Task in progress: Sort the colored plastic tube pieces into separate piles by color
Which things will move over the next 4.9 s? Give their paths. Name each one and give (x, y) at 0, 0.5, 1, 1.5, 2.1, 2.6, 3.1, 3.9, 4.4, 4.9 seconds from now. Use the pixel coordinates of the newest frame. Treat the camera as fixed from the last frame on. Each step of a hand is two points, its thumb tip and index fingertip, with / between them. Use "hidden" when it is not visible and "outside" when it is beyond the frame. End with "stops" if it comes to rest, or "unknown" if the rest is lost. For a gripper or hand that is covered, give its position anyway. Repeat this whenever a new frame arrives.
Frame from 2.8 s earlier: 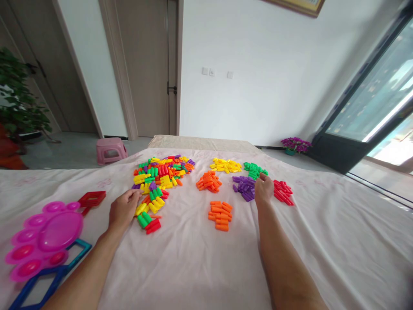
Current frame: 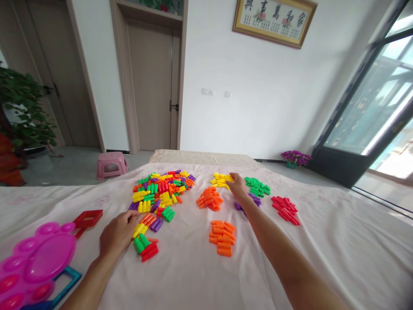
green tube piece: (168, 214) (168, 214) (157, 218) (188, 203) hidden hidden hidden hidden hidden hidden
red tube piece: (150, 251) (150, 251) (150, 251) (150, 251) (150, 251) (150, 251) (151, 251) (216, 193) (247, 190) (271, 200)
right hand: (228, 182)/(229, 174) (218, 187)/(213, 181) (167, 222)/(164, 210) (191, 205)/(191, 195) (263, 186)/(265, 181) (211, 204)/(205, 200) (147, 263)/(154, 249) (215, 196)/(216, 191) (245, 191)/(248, 188) (277, 202)/(275, 194)

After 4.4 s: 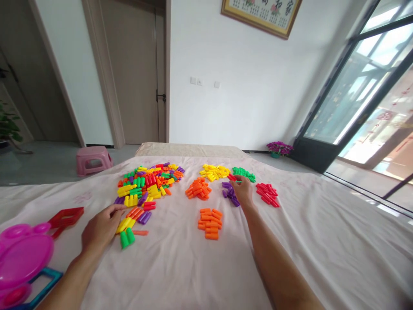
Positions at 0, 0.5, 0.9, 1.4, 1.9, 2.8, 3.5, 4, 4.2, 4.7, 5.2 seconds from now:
red tube piece: (234, 178) (255, 186) (248, 188) (248, 188) (248, 188) hidden hidden hidden hidden hidden hidden
green tube piece: (127, 238) (127, 238) (127, 238) (128, 235) (174, 191) hidden hidden hidden hidden hidden hidden
left hand: (122, 208)/(124, 210) (122, 209)/(123, 210) (120, 208)/(123, 207) (119, 208)/(123, 206) (120, 208)/(123, 208) (121, 208)/(123, 208) (121, 209)/(122, 209) (121, 209)/(123, 209) (121, 208)/(124, 208) (129, 208)/(132, 208) (132, 210)/(135, 208)
right hand: (232, 179)/(234, 177) (260, 188)/(259, 181) (171, 223)/(165, 217) (129, 242)/(134, 233) (172, 194)/(175, 192) (251, 185)/(248, 182) (244, 178)/(242, 184) unknown

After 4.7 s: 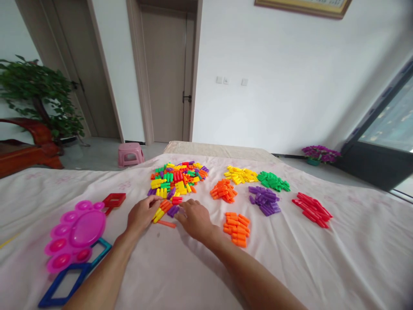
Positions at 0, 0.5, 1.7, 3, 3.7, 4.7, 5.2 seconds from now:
orange tube piece: (166, 206) (166, 206) (166, 206) (226, 184) hidden hidden hidden
red tube piece: (177, 201) (177, 201) (177, 201) (177, 201) (179, 209) (289, 196) (299, 207)
left hand: (160, 201)/(162, 201) (163, 203)/(164, 201) (167, 205)/(170, 202) (156, 196)/(158, 196) (152, 196)/(155, 196) stops
right hand: (178, 214)/(179, 210) (181, 214)/(182, 208) (199, 202)/(190, 198) (226, 185)/(224, 177) (178, 213)/(174, 202) (286, 196)/(288, 190) (229, 202)/(222, 198)

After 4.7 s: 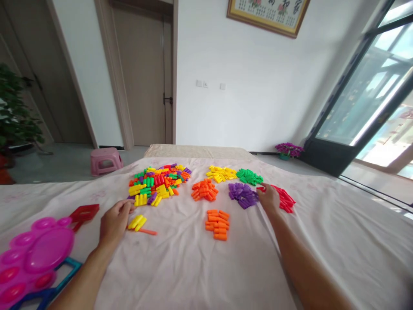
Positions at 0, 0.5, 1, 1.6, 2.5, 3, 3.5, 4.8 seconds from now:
red tube piece: (261, 189) (268, 197) (268, 197) (268, 197) hidden hidden hidden hidden
yellow tube piece: (137, 223) (137, 223) (134, 225) (224, 170) hidden hidden hidden hidden
thin orange stick: (145, 232) (145, 232) (145, 232) (145, 232) (147, 235) (114, 231) (90, 228) (90, 228)
heap of mixed-color tube pieces: (158, 183) (158, 183) (158, 183) (158, 183) (158, 183) (158, 183) (156, 182) (155, 193)
left hand: (130, 203)/(134, 203) (130, 203)/(134, 202) (126, 201)/(129, 200) (128, 202)/(131, 202) (152, 216)/(154, 214) (119, 228)/(127, 225) (193, 180)/(193, 173) (121, 194)/(118, 188)
right hand: (260, 189)/(261, 183) (210, 200)/(203, 197) (129, 232)/(134, 223) (222, 170)/(223, 164) (256, 195)/(254, 188) (258, 194)/(257, 190) (260, 194)/(256, 191) (190, 175)/(189, 169)

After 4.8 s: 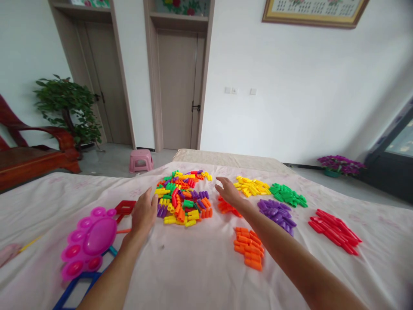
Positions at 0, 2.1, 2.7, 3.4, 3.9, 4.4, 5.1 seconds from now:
heap of mixed-color tube pieces: (183, 199) (178, 207) (177, 214) (178, 222) (177, 224) (174, 222) (163, 219)
left hand: (154, 196)/(151, 189) (153, 192)/(159, 190) (155, 194)/(160, 190) (180, 176)/(178, 172) unknown

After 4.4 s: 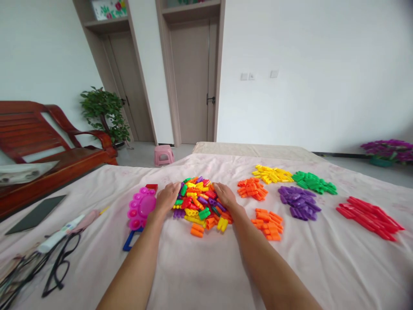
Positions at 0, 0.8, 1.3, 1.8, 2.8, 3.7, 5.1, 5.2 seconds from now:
heap of mixed-color tube pieces: (199, 203) (191, 199) (198, 201) (194, 202) stops
orange tube piece: hidden hidden hidden (221, 200) (239, 183) (270, 210) hidden hidden
orange tube piece: hidden hidden (221, 216) (221, 216) (221, 216) (221, 216) (246, 184) (253, 181)
right hand: (214, 184)/(211, 187) (225, 194)/(217, 192) (227, 197)/(224, 191) (226, 197)/(221, 200) (242, 183)/(240, 182) (271, 205)/(267, 207) (245, 188)/(245, 185) (255, 185)/(254, 180)

